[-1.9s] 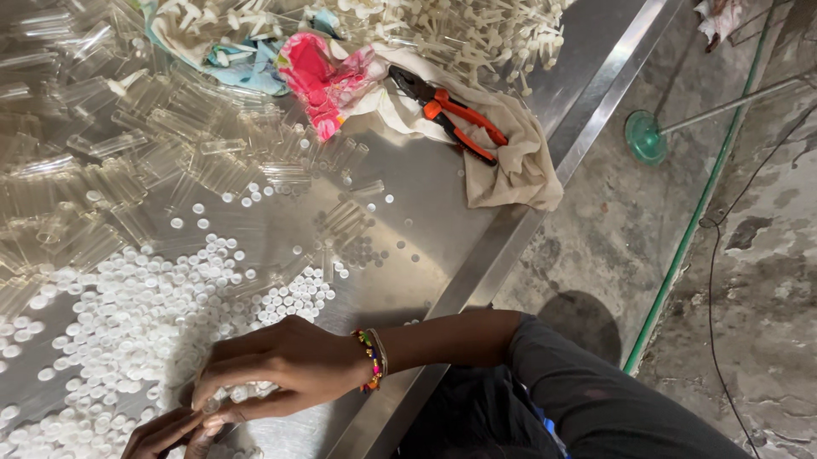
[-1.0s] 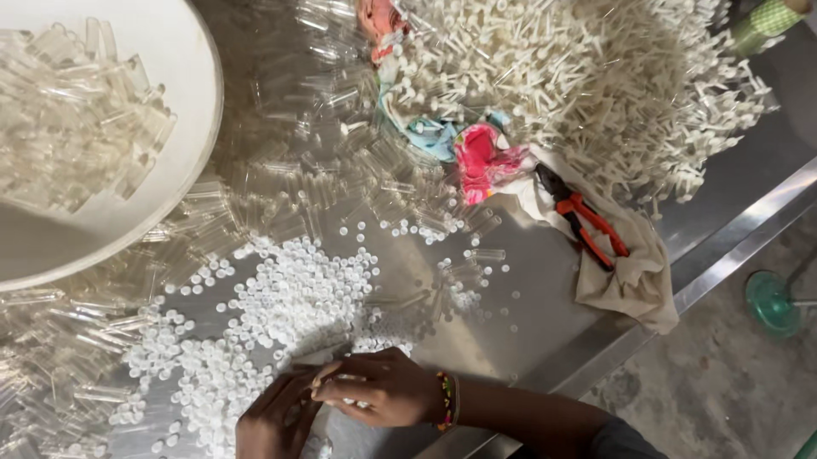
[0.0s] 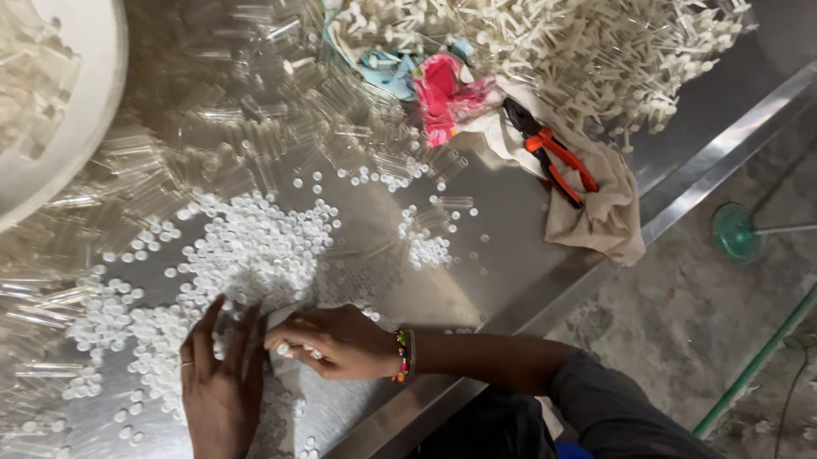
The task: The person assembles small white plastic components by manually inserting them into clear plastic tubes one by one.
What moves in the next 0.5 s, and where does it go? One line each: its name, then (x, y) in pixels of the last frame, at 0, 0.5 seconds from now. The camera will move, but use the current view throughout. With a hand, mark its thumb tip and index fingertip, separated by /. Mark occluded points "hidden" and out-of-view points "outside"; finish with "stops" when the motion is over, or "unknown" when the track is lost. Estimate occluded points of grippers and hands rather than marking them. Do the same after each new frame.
left hand: (257, 347)/(259, 312) (233, 346)/(231, 332)
right hand: (290, 357)/(274, 347) (377, 200)/(373, 183)

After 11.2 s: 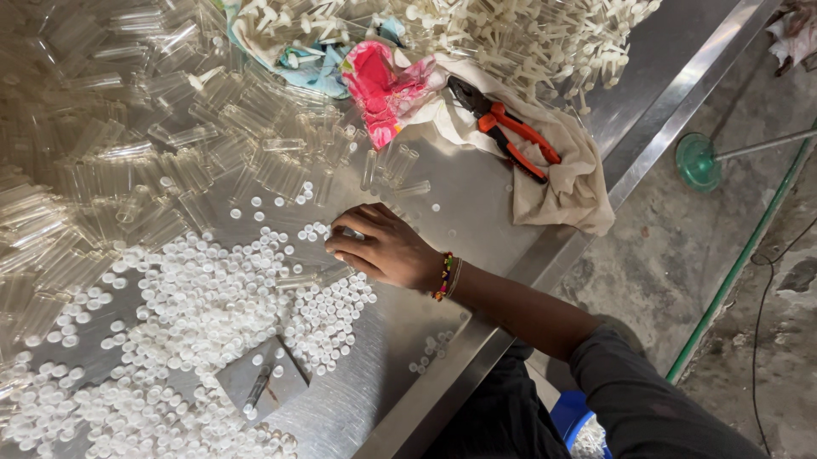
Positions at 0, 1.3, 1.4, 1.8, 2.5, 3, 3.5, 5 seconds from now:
pile of white plastic caps: (179, 331) (179, 331) (179, 331) (179, 331) (179, 331) (181, 349) (183, 329) (132, 335)
right hand: (340, 262)/(331, 248) (334, 248)/(319, 240) (335, 243)/(315, 232) (324, 248)/(315, 235) (301, 308)/(270, 261) (338, 333)/(291, 258) (195, 327)/(154, 292) unknown

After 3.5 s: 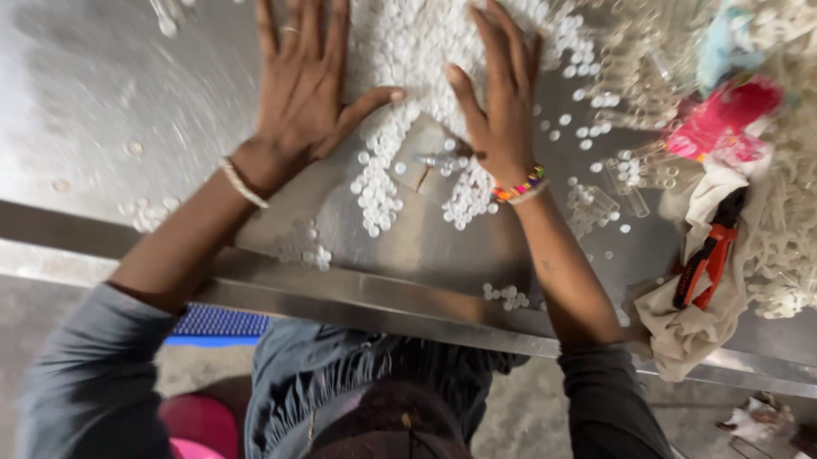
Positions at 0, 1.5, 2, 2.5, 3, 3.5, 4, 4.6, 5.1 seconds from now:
pile of white plastic caps: (408, 57) (435, 13) (414, 38) (387, 49) stops
bunch of clear plastic tubes: hidden hidden hidden (571, 104) (604, 106) stops
handful of white plastic caps: hidden hidden hidden hidden hidden hidden hidden (478, 206) (497, 199)
left hand: (404, 84)/outside (424, 200)/(418, 110) (423, 169)/(419, 81) (418, 140)/(416, 67) (444, 134)/(448, 126) (459, 187)/(471, 167) (465, 194)/(467, 172) (426, 124)/(429, 117) (435, 127)/(433, 120)

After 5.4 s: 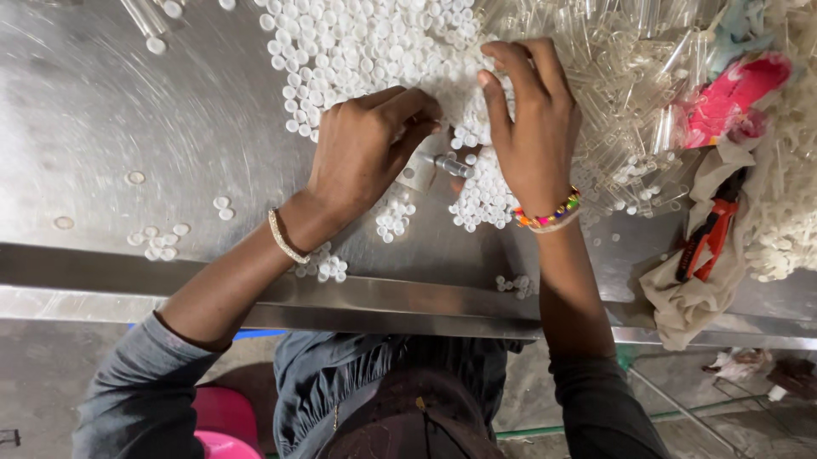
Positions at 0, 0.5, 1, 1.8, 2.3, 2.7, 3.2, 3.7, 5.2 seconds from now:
handful of white plastic caps: (518, 189) (543, 181) hidden hidden (536, 179) (520, 186) (502, 194) hidden (449, 217)
left hand: (437, 125)/(434, 112) (463, 175)/(468, 161) (430, 130)/(435, 113) (460, 165)/(470, 148) (460, 200)/(467, 178) (439, 196)/(468, 165) (434, 126)/(441, 107) (435, 178)/(459, 164) (412, 130)/(421, 110)
right hand: (479, 71)/(485, 51) (507, 153)/(510, 147) (469, 166)/(473, 158) (480, 2)/outside (508, 167)/(523, 167) (468, 205)/(463, 167) (468, 171)/(490, 174) (488, 76)/(475, 36) (449, 211)/(455, 183)

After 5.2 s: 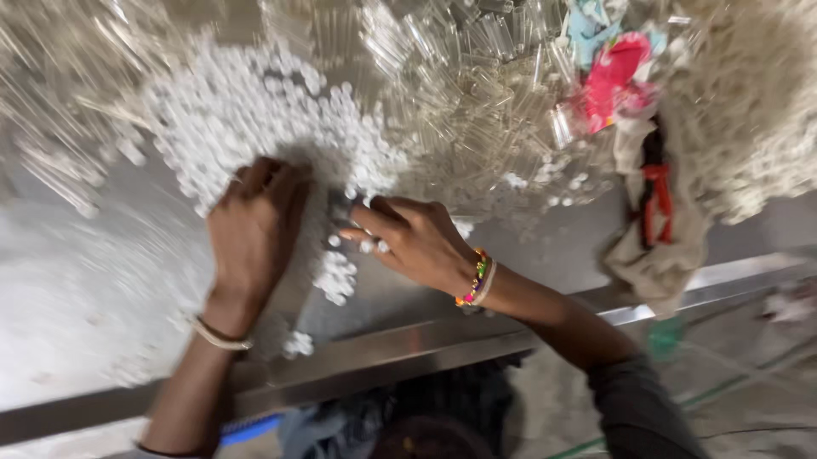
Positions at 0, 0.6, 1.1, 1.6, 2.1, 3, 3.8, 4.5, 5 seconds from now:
handful of white plastic caps: (373, 245) (406, 218) (434, 195) (413, 211) (423, 205) (355, 238) (380, 232) (406, 225) (409, 235)
left hand: (314, 186)/(314, 168) (305, 205)/(306, 182) (330, 185)/(328, 171) (357, 199)/(355, 174) (355, 202)/(367, 182) (316, 192)/(325, 147) (323, 200)/(319, 190) (360, 227)/(361, 204) (334, 197)/(340, 172)
right hand: (374, 239)/(364, 215) (239, 67)/(220, 47) (408, 189)/(428, 180) (387, 205)/(402, 199) (391, 197)/(403, 194) (364, 223)/(357, 200) (322, 112)/(306, 78) (392, 235)/(393, 216) (368, 236)/(387, 226)

